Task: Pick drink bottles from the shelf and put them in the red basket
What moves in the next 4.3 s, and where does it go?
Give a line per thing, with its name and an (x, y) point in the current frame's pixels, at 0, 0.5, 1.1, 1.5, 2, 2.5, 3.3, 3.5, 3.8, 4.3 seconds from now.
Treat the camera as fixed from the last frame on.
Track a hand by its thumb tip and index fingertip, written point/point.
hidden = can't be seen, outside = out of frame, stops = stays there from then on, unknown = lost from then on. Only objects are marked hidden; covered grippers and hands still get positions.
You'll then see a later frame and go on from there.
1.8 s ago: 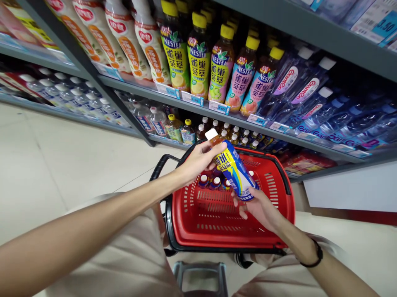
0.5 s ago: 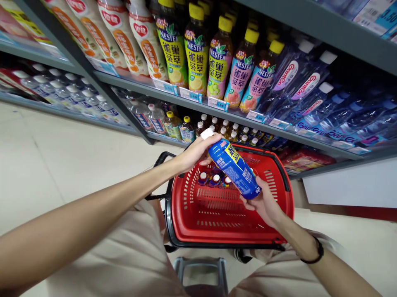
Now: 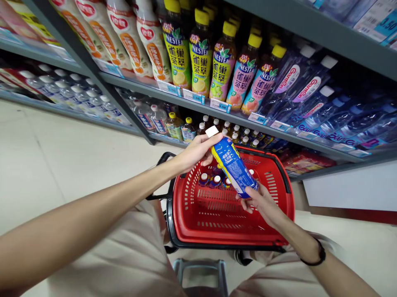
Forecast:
blue and yellow labeled drink bottle: (233, 164) (233, 164) (235, 166) (233, 167) (238, 170) (237, 172) (239, 167) (241, 167) (249, 169) (246, 173)
left hand: (227, 135)/(228, 146) (228, 133)/(227, 147) (230, 138)/(223, 148) (229, 138)/(220, 151) (229, 138)/(218, 151) (229, 139)/(219, 154) (231, 140)/(222, 152) (232, 142)/(223, 150) (238, 145)/(231, 145) (238, 142)/(230, 147)
right hand: (246, 186)/(239, 185) (247, 185)/(244, 183) (250, 184)/(244, 191) (240, 196)/(243, 183) (260, 180)/(240, 195) (241, 204)/(252, 182) (256, 186)/(245, 189) (250, 189)/(247, 184) (268, 180)/(251, 192) (260, 190)/(250, 188)

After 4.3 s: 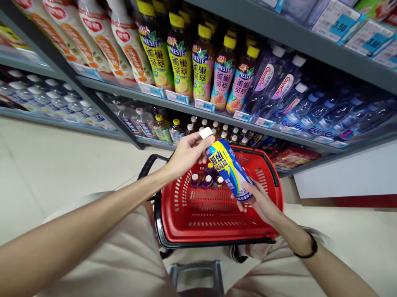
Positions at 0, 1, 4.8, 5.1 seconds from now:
blue and yellow labeled drink bottle: (229, 167) (233, 195) (231, 183) (231, 183)
yellow drink bottle with white cap: hidden hidden (298, 159) (272, 164)
left hand: (218, 138)/(212, 143) (236, 195)/(233, 187) (232, 225)/(223, 224) (229, 186)/(216, 191)
right hand: (242, 183)/(236, 183) (236, 201)/(235, 193) (309, 149)/(311, 149) (285, 154)/(293, 158)

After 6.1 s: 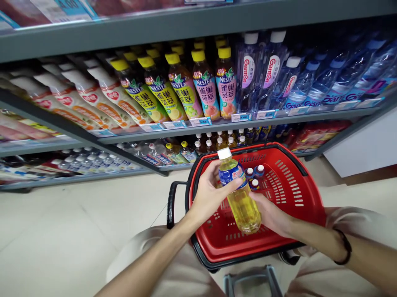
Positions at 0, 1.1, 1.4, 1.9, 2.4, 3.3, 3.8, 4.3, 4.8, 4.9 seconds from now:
yellow drink bottle with white cap: (239, 193) (238, 192) (235, 193) (234, 194) (245, 192) (240, 190) (237, 189) (232, 173) stops
left hand: (243, 179)/(232, 165) (244, 183)/(236, 164) (243, 185)/(234, 167) (229, 176)/(228, 160) (232, 177)/(228, 162) (241, 183)/(231, 163) (230, 170)/(222, 161) (193, 146)/(208, 151) (202, 152)/(210, 154) (202, 152)/(210, 153)
right hand: (246, 191)/(231, 198) (237, 218)/(236, 202) (241, 220)/(234, 211) (246, 208)/(234, 211) (255, 189)/(239, 222) (249, 191)/(236, 212) (251, 191)/(240, 212) (252, 195)/(259, 171) (255, 191)/(260, 171) (256, 188)/(257, 173)

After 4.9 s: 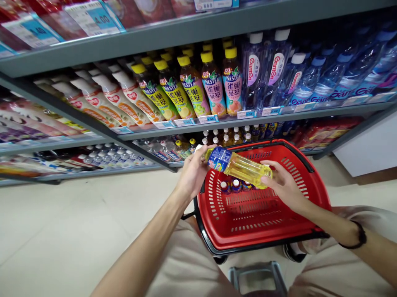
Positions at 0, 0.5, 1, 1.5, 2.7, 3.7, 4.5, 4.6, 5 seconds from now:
yellow drink bottle with white cap: (236, 166) (236, 166) (239, 171) (236, 167) (239, 174) (238, 184) (257, 192) (260, 193) (265, 196)
left hand: (209, 144)/(217, 146) (208, 144)/(210, 153) (213, 148)/(207, 165) (207, 148)/(199, 169) (210, 152)/(199, 170) (227, 165)/(212, 180) (253, 204)/(250, 206) (255, 205)/(250, 207) (238, 200)/(230, 195)
right hand: (260, 179)/(261, 166) (262, 179)/(258, 172) (268, 166)/(254, 188) (263, 175)/(255, 177) (266, 168)/(256, 181) unknown

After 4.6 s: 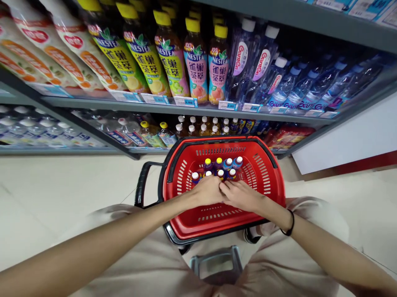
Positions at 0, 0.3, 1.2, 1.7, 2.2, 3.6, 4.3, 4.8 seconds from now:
yellow drink bottle with white cap: (230, 184) (235, 187) (241, 173) stops
yellow drink bottle with white cap: hidden hidden hidden hidden hidden (285, 139) (205, 162) (204, 161)
left hand: (224, 196)/(219, 197) (208, 191)/(200, 186) (184, 204)/(177, 204) (180, 214)/(176, 211) (179, 211)/(179, 208) (214, 196)/(217, 166) (218, 157)/(217, 154) (205, 147)/(203, 138)
right hand: (223, 200)/(221, 190) (241, 187)/(239, 181) (239, 174)/(239, 169) (226, 161)/(229, 160) (223, 128)/(226, 126) (305, 136)/(311, 132) (221, 175)/(206, 186) (217, 182)/(220, 181)

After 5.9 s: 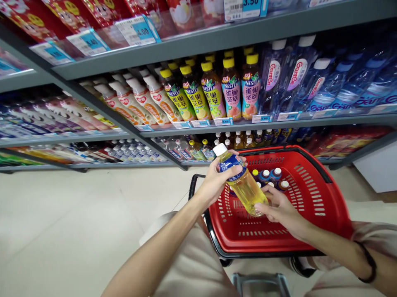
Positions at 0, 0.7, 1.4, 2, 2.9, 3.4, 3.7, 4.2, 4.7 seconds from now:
yellow drink bottle with white cap: (242, 181) (244, 182) (247, 186) (248, 180) (250, 181) (249, 181) (249, 180) (258, 183) (254, 186)
left hand: (244, 167)/(238, 156) (230, 156)/(231, 151) (229, 153)/(230, 156) (227, 154)/(229, 157) (230, 157)/(228, 158) (228, 158)/(230, 157) (225, 157)/(228, 157) (236, 159)/(238, 158) (235, 160)/(239, 157)
right hand: (254, 205)/(258, 199) (262, 190)/(252, 200) (266, 187)/(252, 209) (272, 181)/(257, 201) (275, 186)/(260, 198) (275, 186)/(261, 198) (274, 185)/(259, 195) (279, 186)/(262, 198) (273, 191)/(258, 206)

